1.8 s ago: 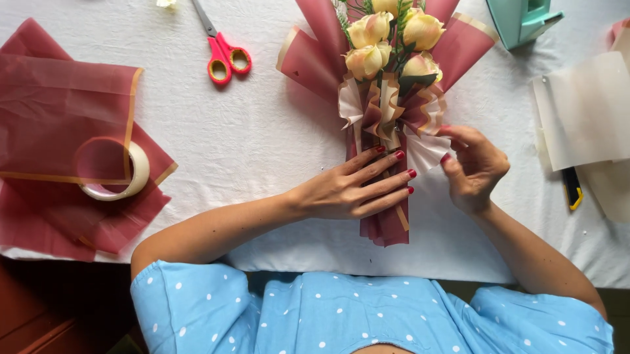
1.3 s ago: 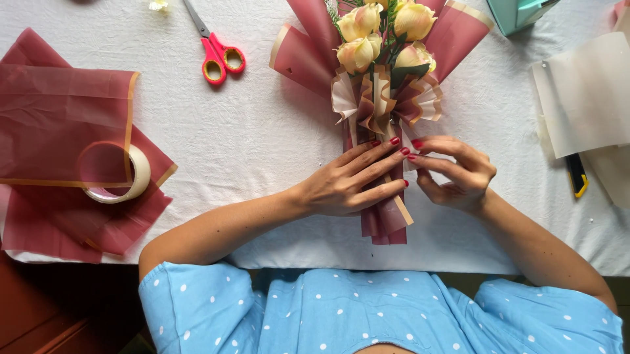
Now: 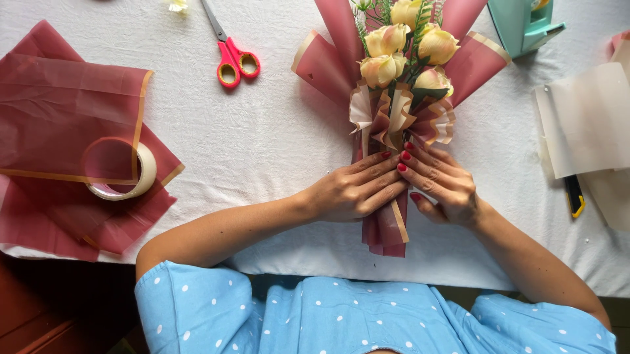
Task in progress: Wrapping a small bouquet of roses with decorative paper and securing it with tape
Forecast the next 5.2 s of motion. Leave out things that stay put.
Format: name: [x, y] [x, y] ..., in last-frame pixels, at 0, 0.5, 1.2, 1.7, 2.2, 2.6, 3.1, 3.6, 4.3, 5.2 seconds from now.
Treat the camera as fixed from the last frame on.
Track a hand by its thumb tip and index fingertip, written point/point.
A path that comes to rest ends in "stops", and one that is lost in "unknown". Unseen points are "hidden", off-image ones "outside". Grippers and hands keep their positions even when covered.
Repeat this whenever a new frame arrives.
rose bouquet wrapped in pink paper: [396, 110] [395, 107] [397, 110] [391, 111] [485, 96] [525, 85] [477, 73] [469, 67] [494, 90] [509, 103]
left hand: [389, 191]/[409, 180] [386, 185]/[401, 178] [390, 186]/[411, 176] [390, 188]/[414, 174] [420, 177]/[433, 164] [403, 148]/[467, 188] [436, 123]/[456, 50] [437, 121]/[420, 40] [427, 132]/[436, 43] [431, 143]/[432, 50]
right hand: [414, 192]/[398, 169] [408, 197]/[395, 169] [456, 149]/[434, 153] [411, 143]/[416, 146] [446, 108]/[447, 101] [483, 101]/[482, 97] [492, 104]/[486, 102] [626, 121]/[603, 115] outside/[627, 95] outside

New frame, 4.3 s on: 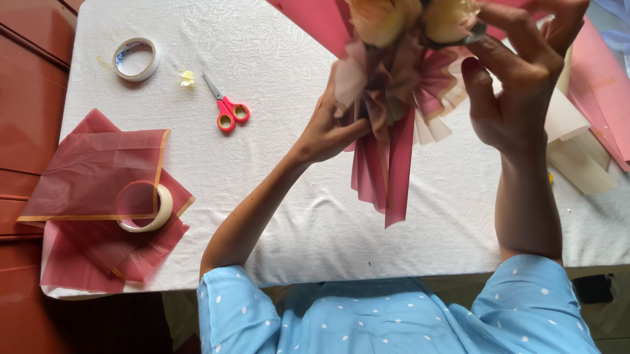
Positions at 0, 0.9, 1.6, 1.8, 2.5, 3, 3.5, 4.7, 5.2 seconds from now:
rose bouquet wrapped in pink paper: [392, 69] [403, 74] [400, 80] [391, 72] [385, 75] [387, 67] [396, 71] [403, 76] [392, 70]
left hand: [369, 117]/[357, 55] [374, 125]/[354, 59] [382, 123]/[365, 78] [372, 118]/[374, 91] [369, 120]/[375, 103] [375, 116]/[373, 74] [388, 116]/[387, 102] [383, 125]/[385, 85] [376, 119]/[371, 87]
right hand: [478, 51]/[457, 45] [468, 27]/[479, 23] [438, 61]/[432, 57] [439, 53]/[450, 37] [448, 50]/[450, 62] [444, 48]/[460, 39] [435, 65]/[441, 49] [450, 46]/[451, 51] [426, 64]/[437, 54]

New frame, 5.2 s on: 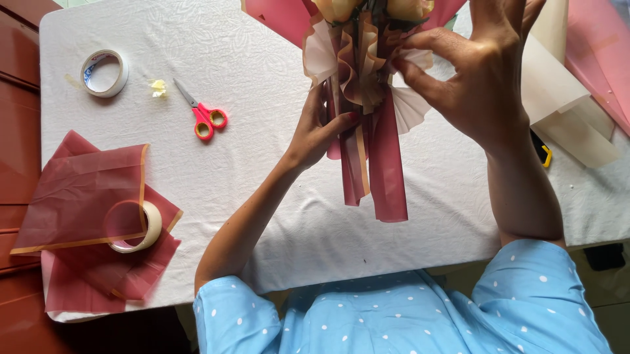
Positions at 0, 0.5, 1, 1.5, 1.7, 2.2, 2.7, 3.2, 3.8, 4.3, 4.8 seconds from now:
rose bouquet wrapped in pink paper: [362, 61] [377, 74] [375, 68] [372, 66] [377, 71] [382, 79] [365, 57] [365, 62] [376, 62] [396, 79] [384, 67]
left hand: [353, 115]/[345, 79] [362, 124]/[350, 67] [361, 122]/[354, 79] [362, 119]/[351, 78] [365, 117]/[349, 65] [365, 129]/[352, 70] [357, 111]/[347, 72] [359, 114]/[343, 67] [370, 113]/[331, 58] [374, 133]/[350, 68] [371, 123]/[356, 72]
right hand: [396, 52]/[406, 40] [411, 41]/[417, 39] [409, 49]/[432, 45] [419, 54]/[434, 45] [392, 60]/[417, 26] [411, 53]/[410, 46] [417, 48]/[413, 18] [448, 25]/[451, 3] [470, 10]/outside [423, 51]/[394, 69] [407, 85]/[411, 48]

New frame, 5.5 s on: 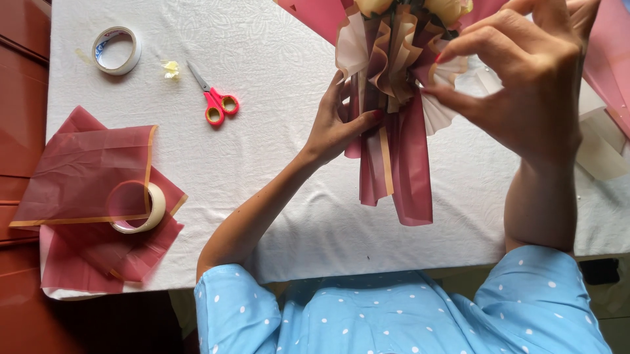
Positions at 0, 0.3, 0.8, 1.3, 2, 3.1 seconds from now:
rose bouquet wrapped in pink paper: [396, 59] [399, 64] [399, 62] [390, 57] [386, 57] [357, 53]
left hand: [380, 112]/[368, 69] [385, 119]/[378, 76] [385, 116]/[375, 81] [377, 110]/[367, 67] [377, 109]/[365, 64] [344, 87]/[337, 59]
right hand: [409, 70]/[448, 60] [432, 35]/[455, 42] [436, 31]/[440, 53] [428, 63]/[428, 55] [413, 41]/[463, 36] outside

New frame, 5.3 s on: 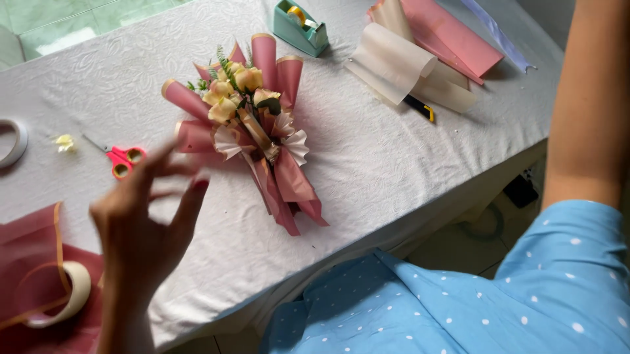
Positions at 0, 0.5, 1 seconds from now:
pale lavender-white ribbon: hidden [168, 253] [333, 279]
left hand: [209, 175]/[178, 132] [4, 265]/[79, 235] outside

